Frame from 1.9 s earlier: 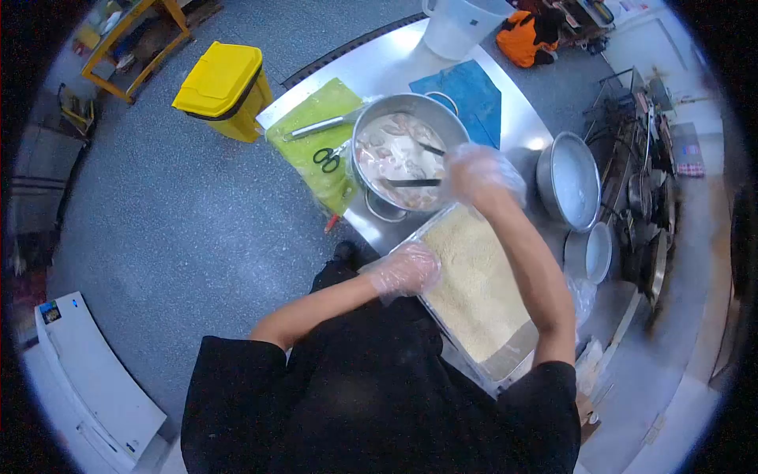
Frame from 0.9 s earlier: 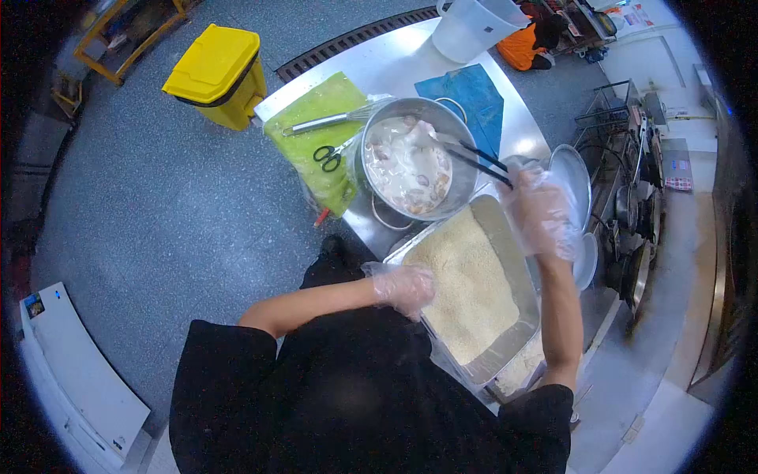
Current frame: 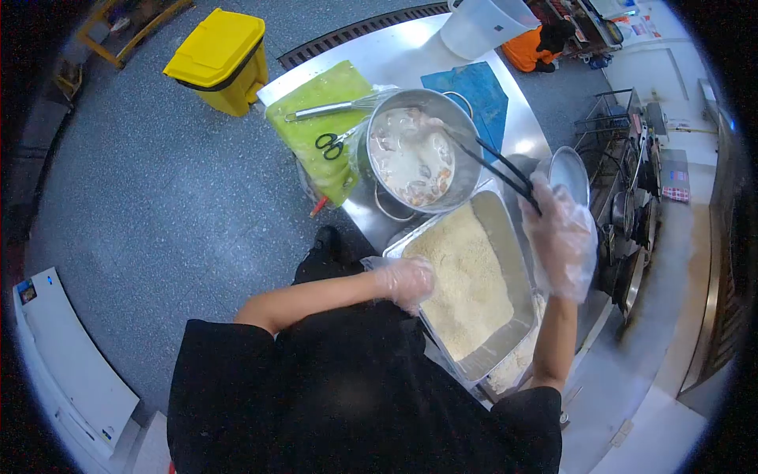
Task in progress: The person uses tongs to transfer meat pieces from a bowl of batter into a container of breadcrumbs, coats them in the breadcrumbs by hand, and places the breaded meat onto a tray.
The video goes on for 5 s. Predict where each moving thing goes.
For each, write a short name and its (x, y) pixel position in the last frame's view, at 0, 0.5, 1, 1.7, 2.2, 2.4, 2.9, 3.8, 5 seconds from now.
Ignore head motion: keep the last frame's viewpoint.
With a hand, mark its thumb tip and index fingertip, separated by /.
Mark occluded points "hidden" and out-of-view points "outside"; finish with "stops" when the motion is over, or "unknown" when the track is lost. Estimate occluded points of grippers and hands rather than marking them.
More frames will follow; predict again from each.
black metal tongs: (495, 167) (503, 163) (471, 221) (506, 187) (519, 260) (563, 310) (503, 306) (478, 167) (448, 184)
larger meat piece: (426, 128) (433, 136) (393, 180) (450, 140) (424, 197) (488, 235) (448, 292) stops
right hand: (532, 203)/(539, 182) (534, 194)/(541, 185) (507, 256)/(512, 232) (531, 228)/(542, 211) (557, 310)/(570, 285) (590, 360)/(604, 338) (525, 342)/(535, 323) (522, 202)/(526, 188) (491, 197)/(485, 184)

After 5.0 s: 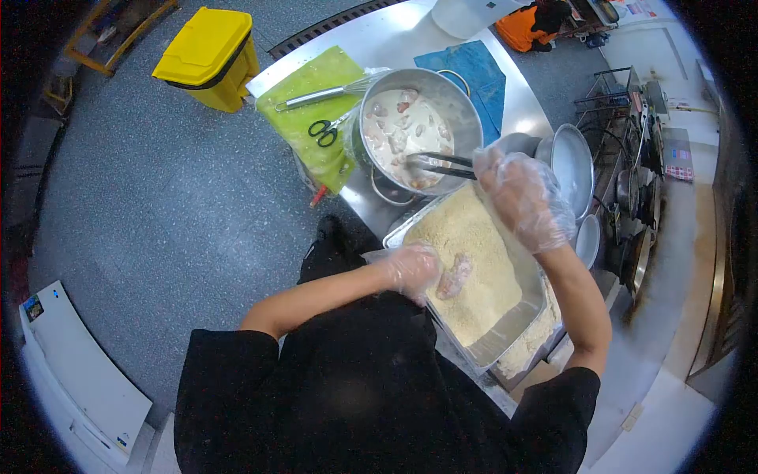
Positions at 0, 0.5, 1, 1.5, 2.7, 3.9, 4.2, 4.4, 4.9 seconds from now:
black metal tongs: (448, 165) (499, 152) (478, 169) (529, 149) (482, 185) (500, 346) (556, 281) (472, 164) (454, 180)
smaller meat piece: (411, 167) (417, 138) (401, 142) (457, 118) (406, 139) (474, 296) (470, 302) stops
left hand: (421, 305)/(420, 276) (421, 304)/(421, 278) (420, 305)/(419, 277) (420, 304)/(420, 276) (422, 306)/(419, 276) (426, 303)/(416, 275) (428, 306)/(418, 275) (427, 308)/(418, 274) (486, 254)/(475, 241)
right hand: (494, 177)/(487, 163) (543, 182)/(546, 162) (530, 212)/(532, 189) (558, 187)/(567, 180) (521, 231)/(529, 207) (522, 377)/(532, 357) (565, 323)/(583, 300) (495, 208)/(516, 188) (507, 273)/(516, 263)

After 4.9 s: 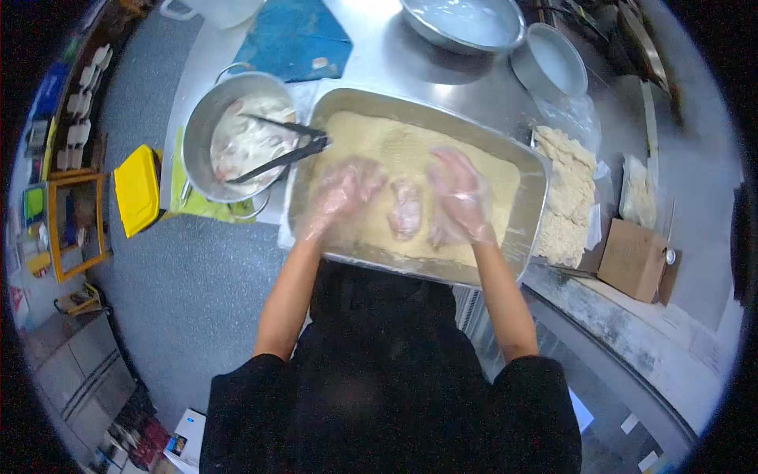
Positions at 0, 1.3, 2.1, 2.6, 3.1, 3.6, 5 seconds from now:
left hand: (383, 176)/(372, 168) (370, 203)/(353, 187) (424, 238)/(419, 226) (430, 169)/(422, 139) (424, 185)/(413, 154) (414, 203)/(403, 180) (376, 202)/(368, 191)
right hand: (431, 175)/(439, 153) (475, 234)/(480, 218) (436, 245)/(433, 225) (430, 175)/(438, 150) (422, 191)/(431, 165) (436, 208)/(437, 185) (450, 218)/(455, 188)

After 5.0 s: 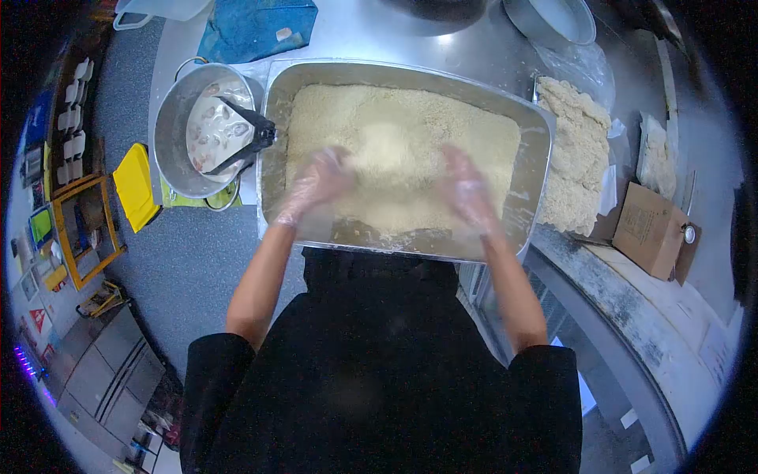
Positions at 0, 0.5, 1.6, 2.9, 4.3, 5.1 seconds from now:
left hand: (351, 176)/(343, 164) (411, 212)/(404, 201) (402, 155)/(392, 123) (369, 206)/(372, 180) (613, 155)/(608, 134) (618, 130)/(608, 112)
right hand: (440, 185)/(444, 150) (428, 222)/(428, 204) (404, 159)/(414, 130) (456, 190)/(453, 175) (622, 176)/(620, 160) (623, 129)/(622, 123)

